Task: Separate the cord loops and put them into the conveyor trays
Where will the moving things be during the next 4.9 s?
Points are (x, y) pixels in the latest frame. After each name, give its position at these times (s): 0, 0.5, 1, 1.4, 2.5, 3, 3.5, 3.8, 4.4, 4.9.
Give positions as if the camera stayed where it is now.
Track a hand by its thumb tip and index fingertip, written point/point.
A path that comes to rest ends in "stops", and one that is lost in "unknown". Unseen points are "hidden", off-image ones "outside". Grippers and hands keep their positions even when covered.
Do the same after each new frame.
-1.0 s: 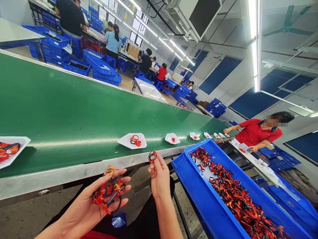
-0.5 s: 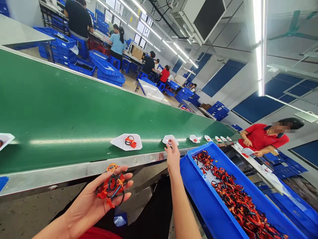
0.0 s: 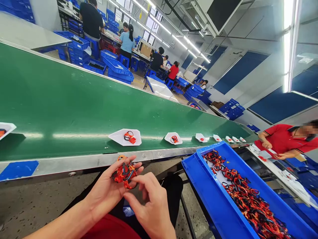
bunch of orange and black cord loops: (125, 173) (125, 181) (127, 191) (128, 195) (128, 188) (127, 191) (128, 192) stops
orange and black cord loop: hidden (157, 176) (153, 177) (151, 178) (183, 134) (180, 138) stops
orange and black cord loop: hidden hidden hidden hidden hidden (136, 182) (152, 179) (150, 178) (147, 177) (146, 180)
left hand: (127, 162)/(134, 157) (132, 166)/(136, 161) (140, 177)/(139, 171) (142, 180)/(141, 176) (140, 174)/(138, 172) (136, 170)/(140, 171) (139, 174)/(143, 173) (142, 177)/(143, 180) (142, 179)/(141, 181) (140, 174)/(143, 182)
right hand: (129, 194)/(131, 184) (163, 176)/(156, 181) (158, 177)/(152, 181) (155, 177)/(149, 181) (178, 134)/(178, 133) (141, 182)/(139, 176) (155, 180)/(153, 186) (156, 179)/(152, 184) (153, 179)/(146, 183) (149, 182)/(146, 184)

